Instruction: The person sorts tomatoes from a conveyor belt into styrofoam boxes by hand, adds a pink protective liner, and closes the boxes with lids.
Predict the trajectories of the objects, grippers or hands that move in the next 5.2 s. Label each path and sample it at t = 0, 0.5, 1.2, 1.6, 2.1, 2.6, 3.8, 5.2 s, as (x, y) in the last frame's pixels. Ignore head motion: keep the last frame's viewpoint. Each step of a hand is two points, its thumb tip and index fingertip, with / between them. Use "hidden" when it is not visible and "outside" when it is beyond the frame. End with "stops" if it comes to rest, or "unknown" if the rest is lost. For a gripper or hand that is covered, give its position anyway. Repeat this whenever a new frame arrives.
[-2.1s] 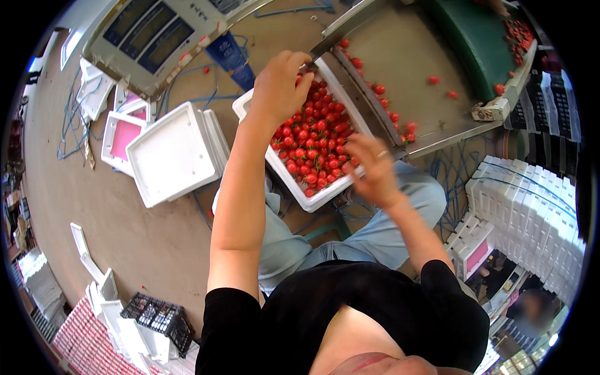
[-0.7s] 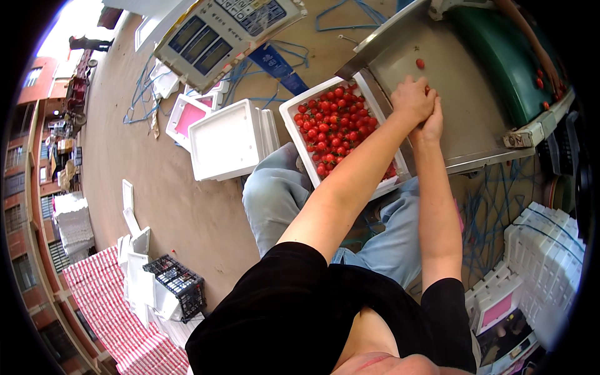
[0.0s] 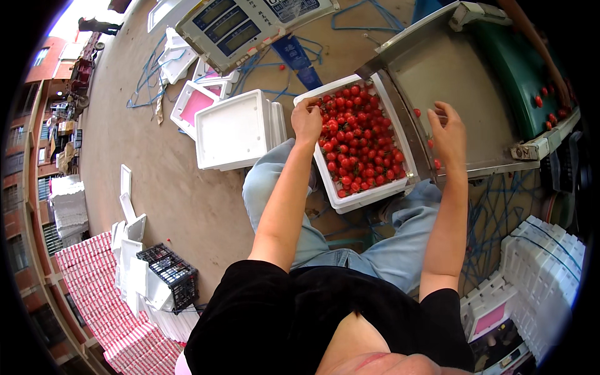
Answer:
red cherry tomato: hidden hidden (350, 112) (400, 124) hidden hidden hidden hidden
left hand: (319, 105)/(319, 101) (331, 97)/(324, 100) (355, 115)/(345, 107) (391, 138)/(389, 117) (338, 153)/(333, 139) (341, 113)/(336, 102) (382, 84)/(380, 68) (451, 114)/(441, 112)
right hand: (426, 110)/(432, 103) (413, 116)/(419, 109) (389, 121)/(389, 110) (401, 128)/(399, 117) (512, 177)/(509, 173) (521, 161)/(526, 158) (433, 145)/(440, 126) (449, 128)/(445, 112)

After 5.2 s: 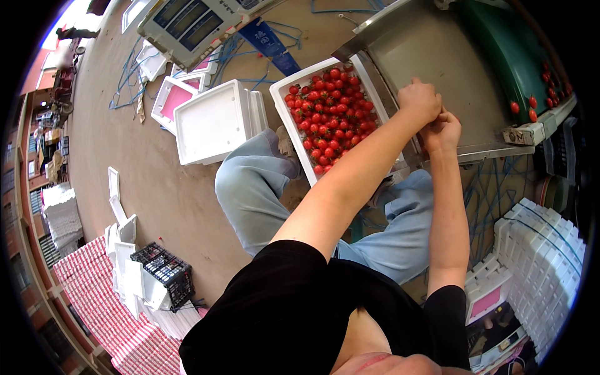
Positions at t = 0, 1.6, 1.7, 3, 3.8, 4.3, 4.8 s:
left hand: (439, 97)/(429, 95) (420, 84)/(411, 68) (422, 82)/(412, 67) (288, 96)/(299, 106) (329, 127)/(325, 129) (338, 129)/(326, 117) (343, 113)/(334, 104)
right hand: (437, 111)/(433, 94) (416, 122)/(425, 106) (415, 119)/(422, 103) (388, 82)/(384, 78) (389, 78)/(383, 73) (397, 79)/(393, 75) (401, 88)/(400, 81)

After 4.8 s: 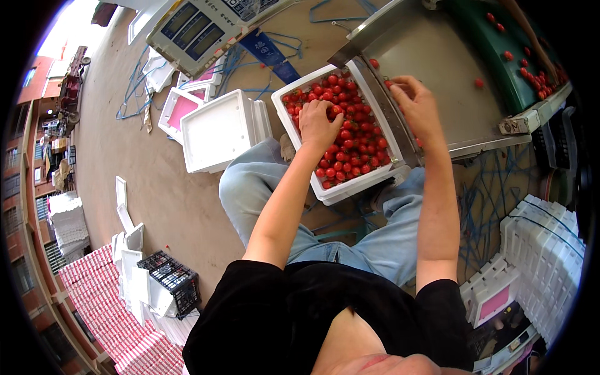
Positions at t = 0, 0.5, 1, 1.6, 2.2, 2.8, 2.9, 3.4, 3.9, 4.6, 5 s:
handful of cherry tomatoes: hidden hidden hidden (427, 103) (357, 87) (332, 105) hidden hidden hidden hidden hidden
left hand: (341, 116)/(332, 108) (382, 109)/(380, 94) (382, 60)/(370, 51) (429, 90)/(417, 82) (351, 68)/(352, 75) (299, 91)/(308, 96) (309, 96)/(319, 102) (395, 102)/(386, 81) (346, 133)/(345, 121) (305, 105)/(317, 110) (394, 70)/(393, 68)
right hand: (392, 87)/(392, 81) (513, 154)/(513, 143) (478, 121)/(489, 112) (410, 108)/(414, 93) (357, 96)/(358, 75) (357, 79)/(351, 78) (355, 81)/(348, 81) (416, 67)/(398, 61) (431, 66)/(427, 62) (428, 69)/(424, 64) (449, 70)/(445, 64)

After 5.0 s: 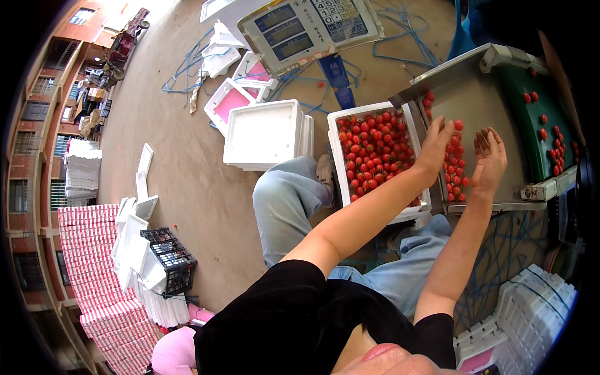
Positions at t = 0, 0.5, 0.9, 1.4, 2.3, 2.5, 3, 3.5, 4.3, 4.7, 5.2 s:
pink liner sheet: (453, 276) (453, 276) (453, 276) (453, 276) (453, 276) (453, 276) (453, 276) (453, 276) (453, 276) (450, 262) (451, 262)
red cherry tomato: hidden hidden hidden hidden (436, 211) (445, 244) hidden hidden hidden hidden hidden
left hand: (446, 123)/(445, 121) (389, 182)/(391, 164) (357, 161)/(353, 147) (376, 184)/(374, 174) (418, 210)/(420, 198) (419, 251)/(427, 231) (373, 222)/(378, 205) (394, 216)/(398, 190) (360, 129)/(363, 119) (371, 207)/(376, 185) (396, 187)/(398, 162)
right hand: (491, 133)/(489, 128) (454, 162)/(459, 147) (451, 146)/(455, 137) (425, 148)/(418, 128) (418, 209)/(417, 198) (445, 247)/(441, 240) (525, 216)/(519, 212) (402, 194)/(405, 182) (436, 268)/(439, 269) (427, 264)/(429, 269) (428, 263)/(431, 268)

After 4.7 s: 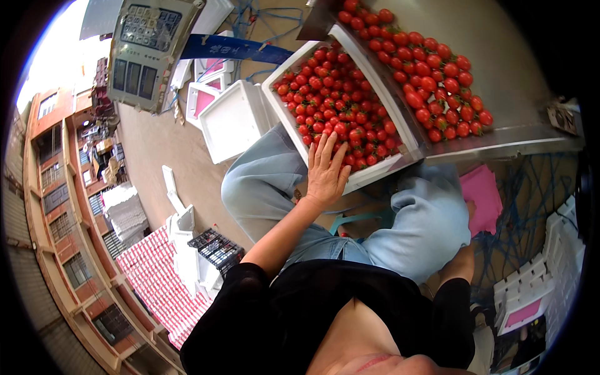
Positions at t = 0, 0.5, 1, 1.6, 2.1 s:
pink liner sheet: (481, 199) (483, 199) (483, 198) (492, 286) (187, 323)
left hand: (348, 168)/(343, 141) (368, 135)/(359, 103) (346, 145)/(331, 115) (432, 284)/(465, 239) (302, 217)/(307, 189)
right hand: (460, 198)/(464, 202) (462, 197)/(467, 201) (472, 207)/(472, 209) (504, 273)/(505, 270) (446, 283)/(449, 276)

